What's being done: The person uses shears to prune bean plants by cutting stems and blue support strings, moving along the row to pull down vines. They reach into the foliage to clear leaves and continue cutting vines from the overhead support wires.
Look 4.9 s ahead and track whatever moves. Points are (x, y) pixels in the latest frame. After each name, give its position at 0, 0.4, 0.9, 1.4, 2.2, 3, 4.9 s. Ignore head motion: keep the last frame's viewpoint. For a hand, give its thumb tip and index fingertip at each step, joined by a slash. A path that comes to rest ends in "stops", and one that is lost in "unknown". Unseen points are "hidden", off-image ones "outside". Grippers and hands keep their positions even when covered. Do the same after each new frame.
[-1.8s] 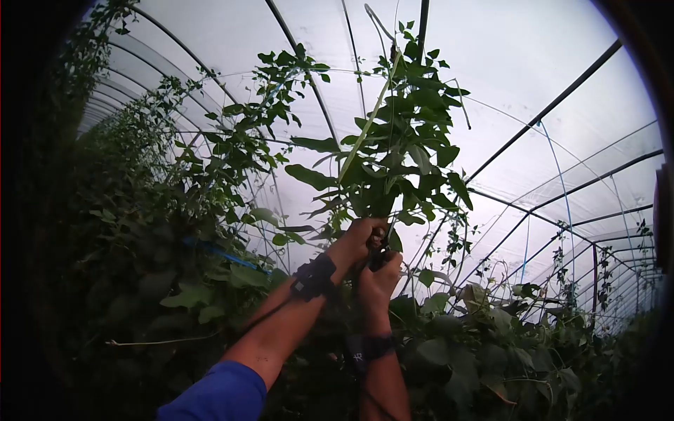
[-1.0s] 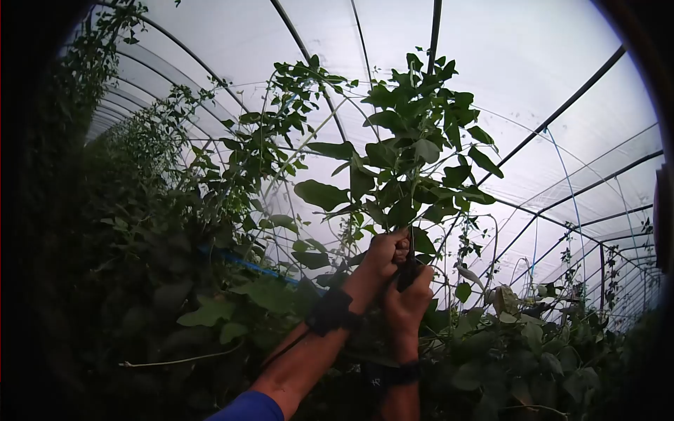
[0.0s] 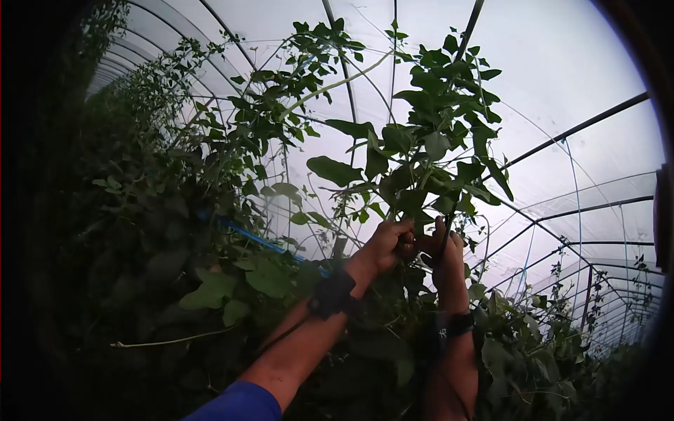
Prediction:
black-handled shears: (443, 237) (435, 205) (431, 209) (428, 213) hidden hidden hidden
bunch of broad-leaved bean vines: (405, 181) (404, 178) (402, 189) (395, 209) (383, 258) outside hidden
left hand: (410, 219)/(413, 228) (413, 227)/(413, 238) (417, 235)/(416, 244) (405, 256)/(407, 252) (340, 373)/(350, 364) outside (372, 288)/(362, 286)
right hand: (440, 222)/(435, 232) (413, 216)/(417, 202) (417, 218)/(418, 210) (411, 206)/(416, 205) (400, 285)/(397, 287) outside (554, 420)/(560, 416)

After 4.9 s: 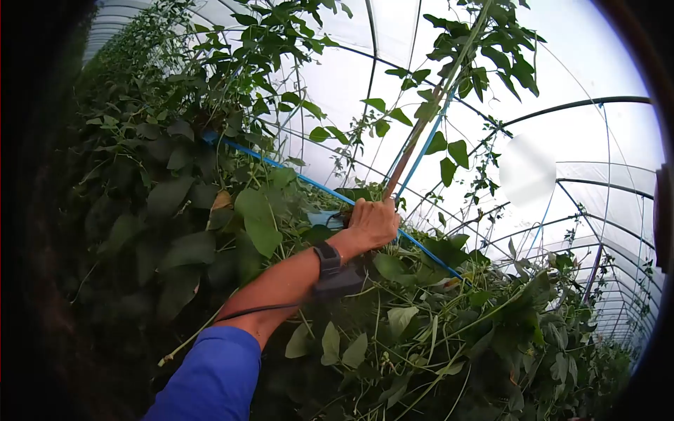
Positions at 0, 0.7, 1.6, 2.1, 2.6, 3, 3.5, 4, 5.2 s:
black-handled shears: hidden (437, 164) (431, 190) (430, 186) (434, 134) (430, 107) (439, 165) (440, 169) (436, 176)
small leafy bean sprig: (388, 114) (388, 114) (414, 124) (367, 184) (372, 190) (367, 209) (315, 143) hidden hidden
blue support string: (423, 149) (433, 134) (436, 141) (438, 133) (445, 107) (445, 107) (440, 126) (440, 141) (445, 131)
left hand: (396, 216)/(385, 213) (397, 219)/(386, 213) (409, 132)/(396, 135) (343, 138)/(329, 153) (360, 150)/(339, 162) (348, 184)/(328, 190) (292, 188)/(298, 178) (411, 118)/(415, 110) (446, 75)/(442, 79)
right hand: (569, 410)/(573, 406) (426, 152)/(415, 158) (410, 183)/(413, 188) (409, 181)/(413, 189) (427, 129)/(425, 157) (423, 104)/(423, 134) (432, 150)/(420, 155) (424, 157)/(420, 156) (417, 169)/(415, 170)

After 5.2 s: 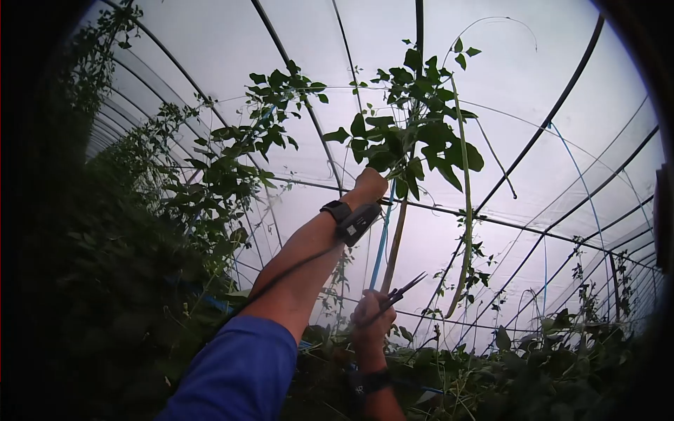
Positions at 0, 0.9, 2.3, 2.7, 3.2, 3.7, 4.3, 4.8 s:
black-handled shears: (394, 296) (393, 296) (440, 182) (443, 183) (436, 169) (443, 188) (437, 252) (424, 268)
leafy bean vine with long pod: (416, 121) (405, 138) (416, 125) (413, 119) (406, 115) (411, 115) (391, 142) (385, 161)
blue support string: (382, 242) (368, 268) (399, 181) stops
left hand: (385, 182)/(383, 187) (400, 198)/(401, 206) (432, 210)/(426, 209) (421, 222)/(417, 213) (424, 214)/(421, 222) (408, 229)/(404, 233) (375, 303)/(374, 307) (364, 322)/(362, 323)
right hand: (369, 294)/(367, 296) (368, 295)/(365, 295) (427, 173)/(433, 179) (427, 177)/(435, 187) (409, 171)/(410, 170) (428, 177)/(432, 191) (401, 245)/(404, 256) (398, 256)/(397, 269)

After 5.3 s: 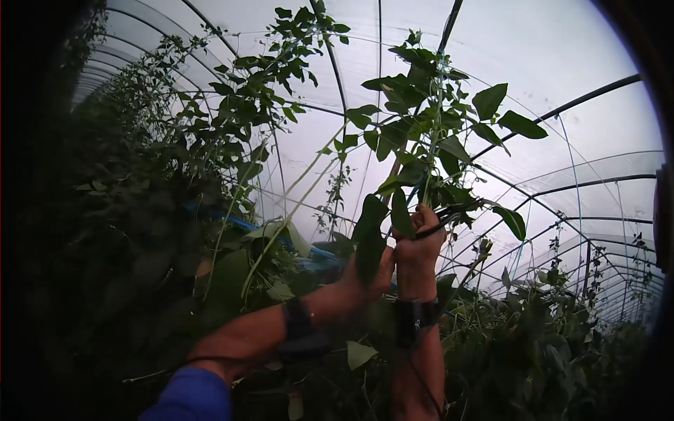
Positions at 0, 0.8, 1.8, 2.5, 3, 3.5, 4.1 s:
black-handled shears: (442, 221) (470, 255) (446, 276) (475, 319) (464, 255) (451, 208) (475, 228)
leafy bean vine with long pod: (427, 142) (429, 170) (430, 164) (409, 185) (400, 171) (415, 192) (400, 236)
left hand: (394, 256)/(389, 258) (418, 294)/(419, 279) (436, 182)/(441, 188) (419, 222)/(424, 228) (406, 237)/(414, 238) (414, 272)/(417, 265) (444, 299)/(443, 300)
right hand: (419, 208)/(422, 221) (441, 253)/(449, 267) (435, 278)/(437, 277) (452, 327)/(448, 322) (424, 198)/(409, 200) (424, 225)/(421, 216) (440, 265)/(437, 243)

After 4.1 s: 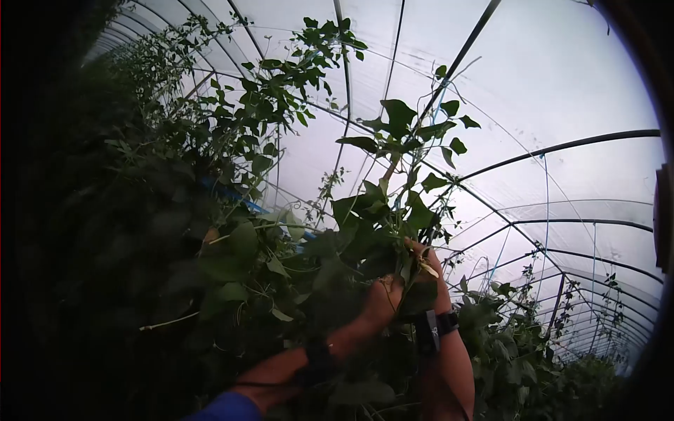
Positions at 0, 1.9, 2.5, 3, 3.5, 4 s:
black-handled shears: (430, 234) hidden hidden outside outside outside
leafy bean vine with long pod: (379, 237) (432, 373) stops

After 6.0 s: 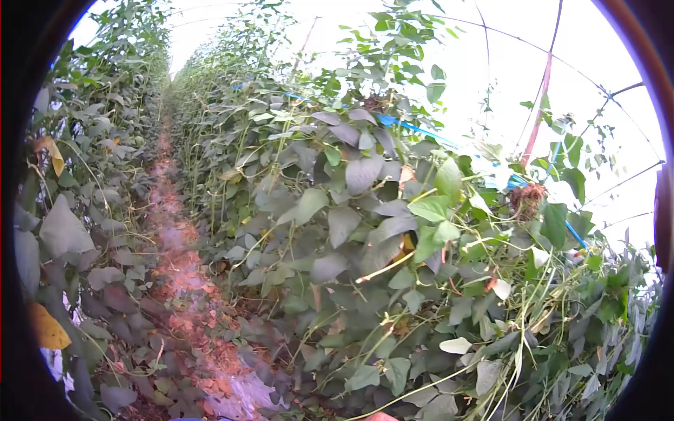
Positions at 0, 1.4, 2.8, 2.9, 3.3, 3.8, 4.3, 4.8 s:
black-handled shears: hidden (366, 297) (295, 240) (294, 234) (274, 207) (273, 207) (288, 209) (392, 122)
thin curling bean shoot: hidden hidden (248, 194) (250, 199) (231, 215) (233, 219) (235, 264) (217, 273)
left hand: outside (292, 246)/(292, 238) (260, 186)/(262, 180) (259, 192)/(259, 187) (245, 201)/(246, 191) (246, 205)/(247, 198) (231, 259)/(236, 251) (211, 275)/(218, 268)
right hand: outside/(452, 418) (346, 297)/(341, 294) (283, 236)/(282, 241) (281, 231)/(280, 237) (265, 206)/(263, 220) (263, 208)/(263, 225) (275, 209)/(276, 216) (379, 117)/(388, 119)

